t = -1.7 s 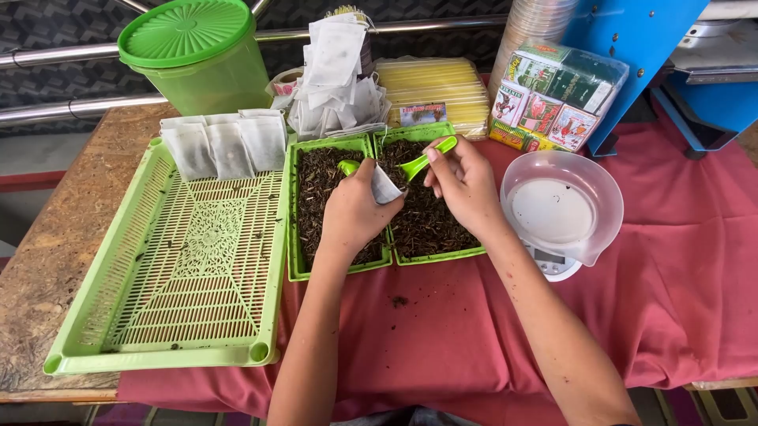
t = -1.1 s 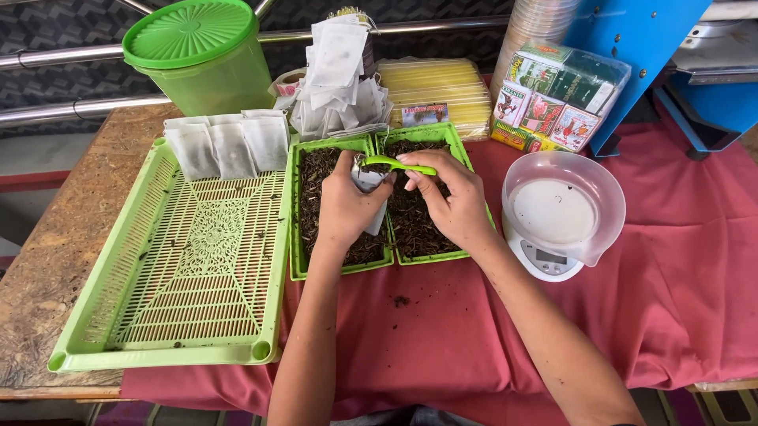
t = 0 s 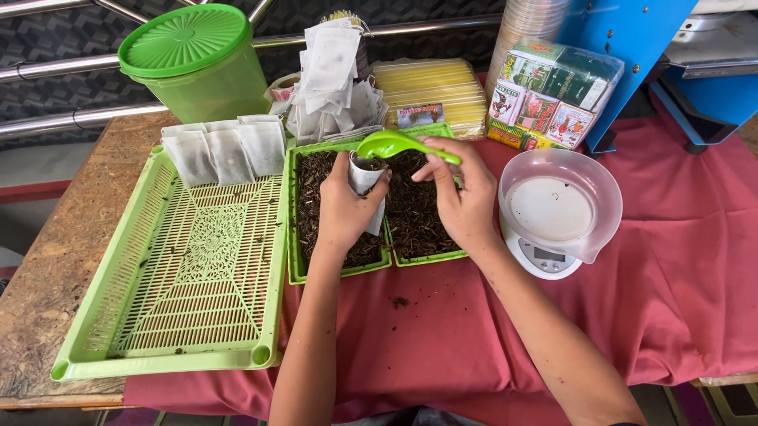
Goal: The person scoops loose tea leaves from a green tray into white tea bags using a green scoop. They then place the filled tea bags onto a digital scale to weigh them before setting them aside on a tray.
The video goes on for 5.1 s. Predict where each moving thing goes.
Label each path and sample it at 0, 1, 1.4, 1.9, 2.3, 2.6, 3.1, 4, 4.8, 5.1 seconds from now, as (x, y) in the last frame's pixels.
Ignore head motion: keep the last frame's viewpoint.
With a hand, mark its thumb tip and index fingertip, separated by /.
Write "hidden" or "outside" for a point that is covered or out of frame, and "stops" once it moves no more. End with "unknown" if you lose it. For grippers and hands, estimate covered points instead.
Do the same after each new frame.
green plastic scoop: (406, 144) (437, 148) stops
white tea bag: (370, 189) (369, 187) (385, 178) (388, 168) (391, 165) (386, 167) (434, 145) (438, 151) (416, 146) (407, 146)
left hand: (388, 173)/(362, 155) (389, 170)/(369, 164) (402, 171)/(381, 153) (357, 156)/(367, 159) (356, 155)/(367, 161) (357, 155)/(368, 164) (343, 154)/(356, 160) (340, 154)/(355, 159) (396, 170)/(397, 160) (388, 166)/(385, 163)
right hand: (437, 155)/(425, 140) (382, 206)/(384, 189) (406, 178)/(402, 177) (416, 166)/(410, 165) (419, 163)/(414, 163) (393, 192)/(398, 165) (442, 159)/(451, 138) (447, 163)/(452, 141) (409, 171)/(421, 151) (408, 173)/(415, 154)

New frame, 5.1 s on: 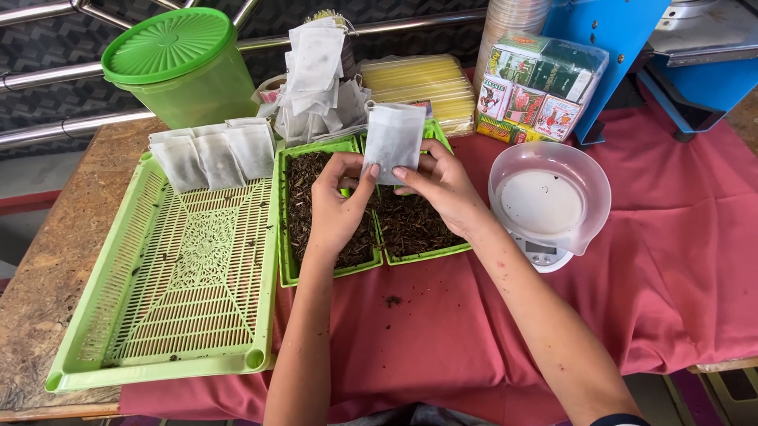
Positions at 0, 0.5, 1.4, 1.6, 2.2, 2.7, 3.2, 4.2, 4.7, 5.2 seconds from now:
green plastic scoop: (424, 141) (424, 141) (424, 141) (424, 141) (412, 178) (412, 179) (402, 178) (429, 175) (444, 162) (421, 141)
white tea bag: (393, 143) (384, 143) (382, 160) (343, 144) (335, 145) (334, 145) (333, 144) (362, 166) (359, 157) (367, 161)
left hand: (375, 164)/(372, 161) (379, 168)/(378, 162) (380, 170)/(376, 171) (339, 157)/(339, 164) (330, 156)/(328, 172) (328, 155)/(325, 175) (327, 153)/(325, 170) (346, 173)/(341, 162) (343, 170)/(340, 157) (354, 173)/(354, 162)
right hand: (396, 171)/(403, 151) (397, 165)/(398, 151) (391, 174)/(388, 164) (411, 154)/(409, 151) (434, 154)/(423, 153) (441, 171)/(439, 165) (415, 175)/(411, 169) (442, 166)/(436, 174) (468, 150)/(460, 150) (437, 125)/(430, 127)

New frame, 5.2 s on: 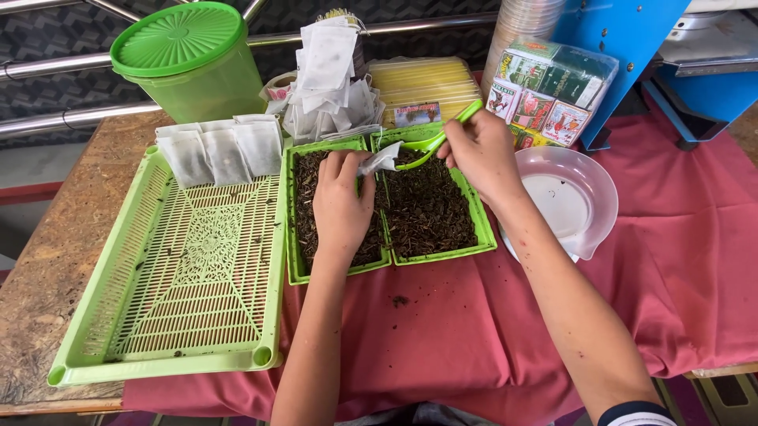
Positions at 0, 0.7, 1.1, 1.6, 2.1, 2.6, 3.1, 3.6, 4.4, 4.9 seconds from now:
green plastic scoop: (435, 141) (405, 139) (447, 134) (436, 170) stops
white tea bag: (379, 160) (375, 162) (370, 155) (382, 162) (395, 187) (397, 188) (380, 180) stops
left hand: (366, 171)/(366, 160) (377, 162)/(361, 144) (368, 157)/(364, 144) (363, 157)/(376, 163) (387, 172)/(384, 175) (393, 177)/(392, 190) (372, 169)/(374, 170) (380, 168)/(381, 170) (373, 168)/(376, 169) (371, 168)/(374, 170)
right hand: (451, 126)/(443, 127) (419, 143)/(404, 126) (466, 138)/(460, 125) (418, 164)/(414, 155) (410, 180)/(406, 181) (458, 190)/(458, 159) (587, 274)/(604, 244) (554, 266)/(583, 228) (637, 252)/(626, 242) (638, 251)/(625, 242)

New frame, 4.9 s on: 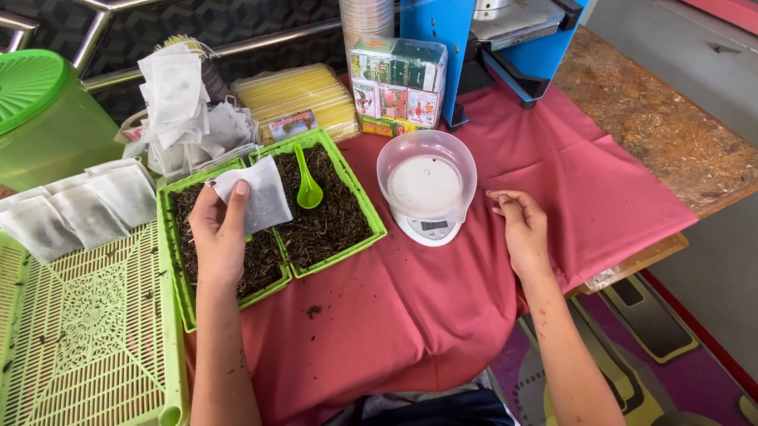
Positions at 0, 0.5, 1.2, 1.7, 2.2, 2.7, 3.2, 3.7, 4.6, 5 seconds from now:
white tea bag: (255, 195) (255, 195) (395, 181) (417, 159) (417, 144) stops
left hand: (240, 184)/(246, 185) (240, 185)/(245, 184) (385, 168)/(383, 164) (396, 130)/(398, 138) (392, 122)/(387, 136) (348, 94)/(360, 96) (319, 154)/(333, 152) (301, 155)/(321, 156) (310, 155)/(322, 159) (314, 155)/(324, 164)
right hand: (505, 199)/(494, 194) (505, 199)/(496, 195) (428, 183)/(428, 153) (443, 136)/(440, 144) (434, 124)/(436, 130) (439, 111)/(445, 114) (495, 127)/(487, 146) (487, 131)/(478, 152) stops

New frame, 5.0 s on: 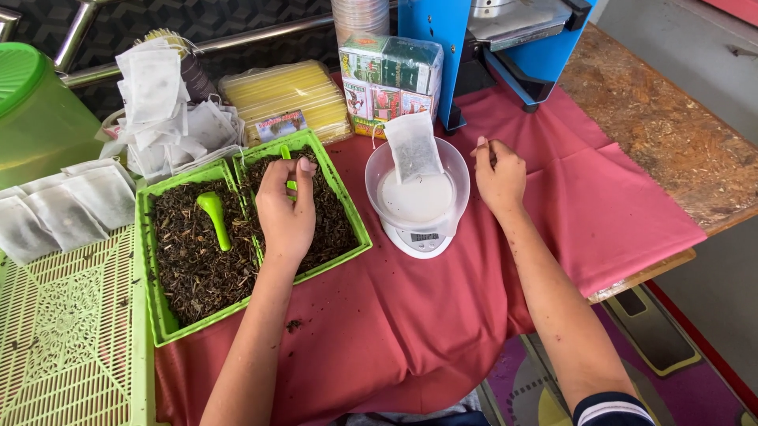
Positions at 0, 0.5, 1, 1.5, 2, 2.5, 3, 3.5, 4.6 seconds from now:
white tea bag: (413, 146) (413, 146) (408, 133) (310, 165) (184, 175) (203, 174) (217, 183) (208, 166) (158, 239)
left hand: (300, 160)/(312, 169) (296, 158)/(312, 169) (291, 159)/(310, 164) (326, 181)/(325, 152) (205, 194)/(200, 184) (192, 198)/(187, 192) (220, 201)/(207, 186) (190, 195)/(205, 194) (157, 247)/(141, 278)
right hand: (482, 137)/(473, 157) (452, 111)/(446, 113) (424, 108)/(423, 103) (316, 123)/(311, 118) (183, 198)/(194, 162) (225, 190)/(230, 173) (229, 198)/(224, 179) (222, 199)/(218, 194) (162, 215)/(192, 219)

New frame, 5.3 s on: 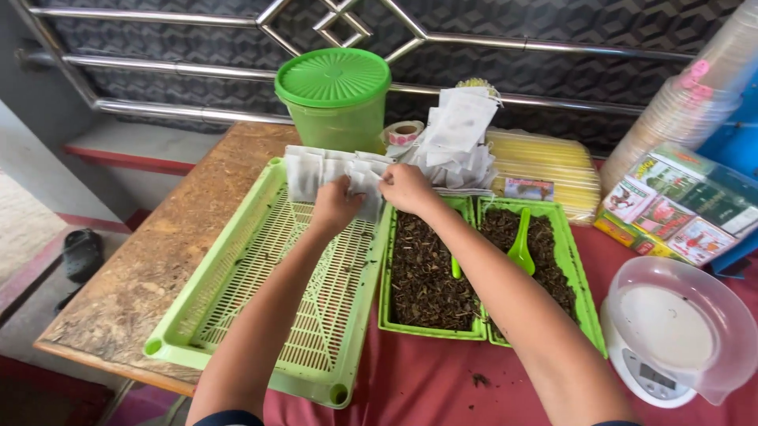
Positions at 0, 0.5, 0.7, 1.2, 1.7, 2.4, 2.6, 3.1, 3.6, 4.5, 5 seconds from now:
white tea bag: (462, 123) (462, 123) (463, 118) (465, 112) (514, 200) (516, 262) (527, 271) (527, 268) (527, 253) (539, 272) (527, 276)
left hand: (363, 198)/(350, 192) (431, 154)/(425, 141) (467, 156)/(450, 122) (456, 140)/(452, 134) (497, 207)/(502, 197) (500, 254)/(488, 204) (523, 274)/(530, 258) (518, 266)/(527, 259) (520, 268)/(521, 269) (548, 318)/(559, 255) (512, 291)/(531, 257)
right hand: (378, 181)/(381, 182) (485, 119)/(493, 126) (476, 116)/(485, 117) (484, 100)/(486, 103) (532, 195)/(523, 178) (542, 255)/(542, 247) (538, 256)/(549, 265) (533, 265)/(533, 253) (538, 267)/(537, 258) (547, 265)/(543, 250) (534, 266)/(533, 254)

